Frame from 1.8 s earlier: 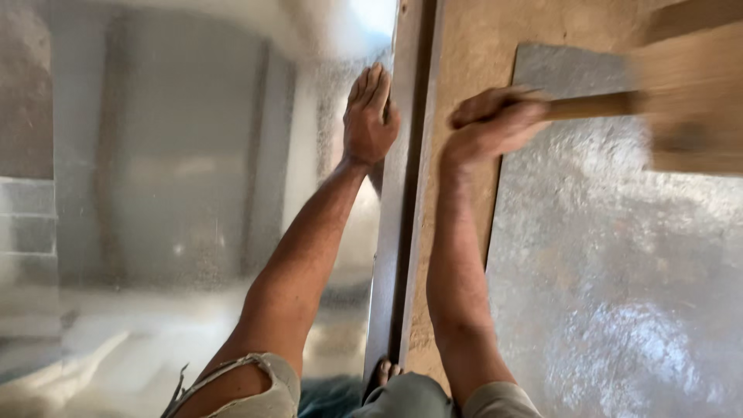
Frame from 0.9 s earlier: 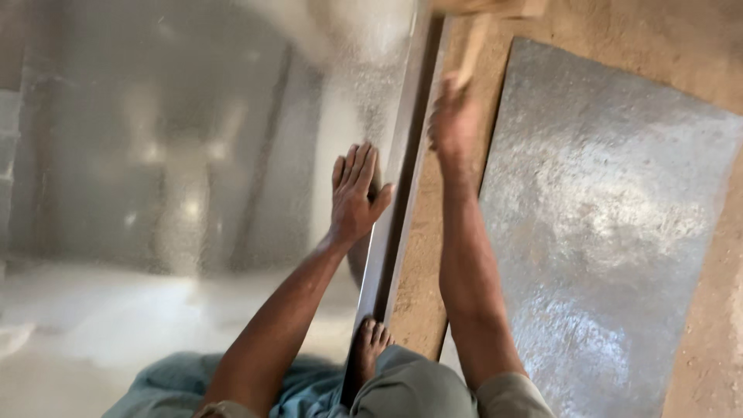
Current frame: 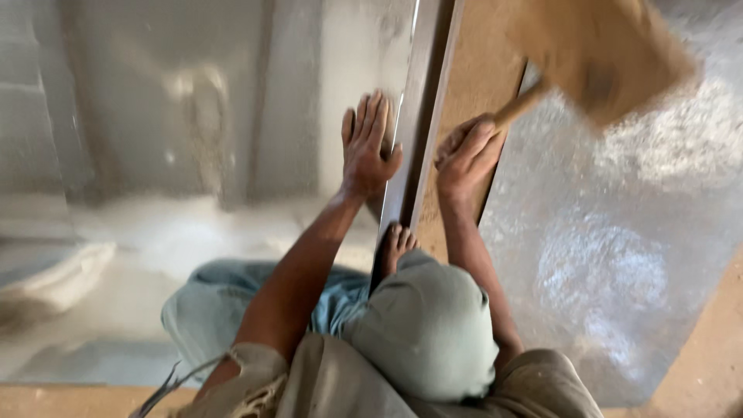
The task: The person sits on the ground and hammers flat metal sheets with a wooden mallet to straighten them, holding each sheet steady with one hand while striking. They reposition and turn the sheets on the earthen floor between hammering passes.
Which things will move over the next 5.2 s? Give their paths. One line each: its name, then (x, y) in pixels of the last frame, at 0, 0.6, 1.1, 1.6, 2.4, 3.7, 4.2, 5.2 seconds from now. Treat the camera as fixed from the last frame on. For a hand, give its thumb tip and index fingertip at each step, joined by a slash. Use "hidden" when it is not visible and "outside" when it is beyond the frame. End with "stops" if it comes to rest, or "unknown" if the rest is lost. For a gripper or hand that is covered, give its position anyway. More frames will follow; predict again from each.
wooden mallet: (586, 60) outside outside outside outside (465, 54) (455, 84) (468, 102)
large shiny metal sheet: (226, 145) (218, 55) (213, 34) (216, 85) (219, 115) (235, 158) (234, 173) (226, 174)
left hand: (395, 145)/(379, 97) (426, 24)/outside outside outside (422, 35)/outside (404, 129)/(395, 58) (403, 149)/(395, 81) (413, 172)/(399, 107)
right hand: (489, 118)/(470, 124) (663, 30)/(615, 18) outside outside/(509, 12) (513, 19)/(481, 40) (490, 116)/(469, 130) (474, 144)/(456, 155) (448, 165)/(442, 178)

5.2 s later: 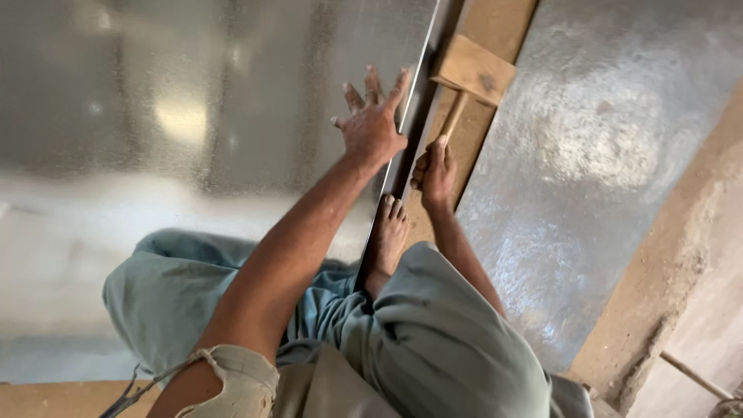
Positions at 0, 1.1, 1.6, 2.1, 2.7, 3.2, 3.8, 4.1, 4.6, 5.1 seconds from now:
wooden mallet: (470, 75) (410, 343) stops
large shiny metal sheet: (192, 122) (236, 248) (236, 261) (209, 236) (172, 203) (204, 178) (167, 209) (115, 213) (101, 246) (116, 234)
left hand: (408, 144)/(405, 70) (186, 343)/(195, 343) (159, 329)/(173, 327) unknown
right hand: (442, 139)/(432, 153) (412, 307)/(428, 309) (357, 250)/(370, 242) (186, 326)/(181, 306) (415, 228)/(458, 232) unknown

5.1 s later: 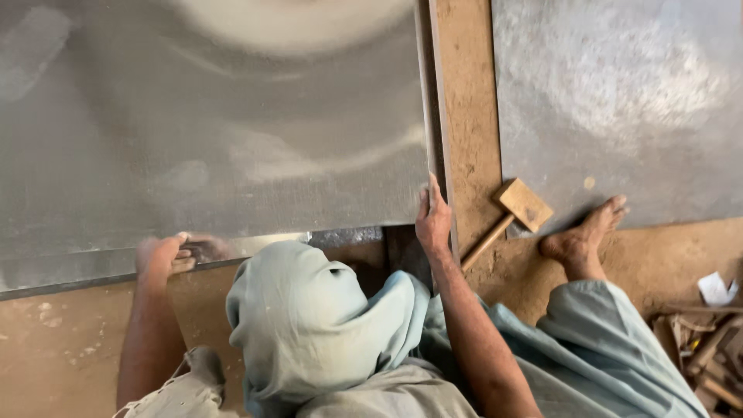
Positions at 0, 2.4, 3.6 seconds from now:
wooden mallet: (520, 209) (456, 188) outside
large shiny metal sheet: (209, 116) hidden (256, 141)
right hand: (424, 191)/(432, 171) (458, 240)/(457, 253) (513, 70)/(493, 84)

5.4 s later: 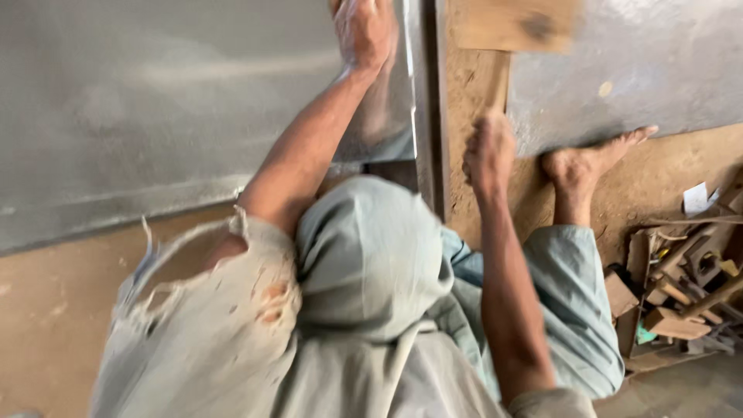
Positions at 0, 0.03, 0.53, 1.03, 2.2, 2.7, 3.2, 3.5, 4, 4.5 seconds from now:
wooden mallet: (511, 26) (571, 34) outside outside (601, 99) (696, 50) (481, 123) outside outside outside
large shiny metal sheet: (174, 81) (179, 78) (196, 74) (195, 81) hidden (207, 107) (226, 125) (170, 37) outside outside
left hand: outside outside (409, 14)/outside outside unknown
right hand: (509, 133)/(491, 143) (506, 138)/(489, 148) outside/(518, 17) (521, 25)/(486, 49) (492, 129)/(474, 147) (574, 140)/(567, 133) (472, 185)/(464, 190) (503, 30)/(498, 41) outside outside

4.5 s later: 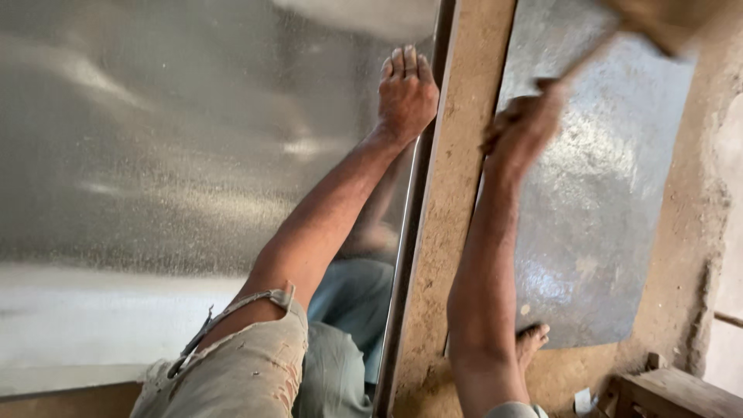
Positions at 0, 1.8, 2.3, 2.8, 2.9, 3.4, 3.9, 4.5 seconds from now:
wooden mallet: (644, 16) (645, 261) (494, 148) (487, 111) (614, 159) (546, 83) (481, 42) (472, 286)
large shiny metal sheet: (197, 163) (196, 176) (193, 173) (190, 171) (189, 171) (193, 159) (200, 192) (174, 203)
left hand: (429, 75)/(419, 49) (413, 86)/(409, 77) unknown
right hand: (551, 92)/(521, 87) (571, 257)/(539, 238) (481, 210)/(461, 221) (481, 175)/(455, 191) (510, 177)/(483, 182) (497, 126)/(475, 136) (471, 103)/(450, 125) (417, 215)/(416, 221)

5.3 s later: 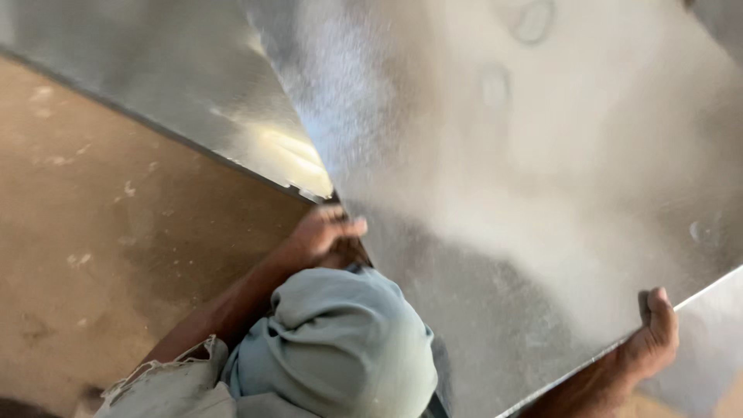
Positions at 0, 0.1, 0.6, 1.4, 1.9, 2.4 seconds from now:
large shiny metal sheet: (517, 163) (525, 177) (452, 83) (405, 35) (382, 100) (384, 109)
left hand: (361, 223)/(365, 225) (372, 190)/(378, 190) (241, 129)/(245, 126) (181, 119)/(178, 111) (184, 112)/(183, 111) (189, 119)/(187, 115)
right hand: (663, 291)/(655, 287) (663, 314)/(649, 304) (387, 241)/(380, 245) (479, 250)/(499, 253) (485, 248)/(493, 259) (498, 248)/(496, 268)

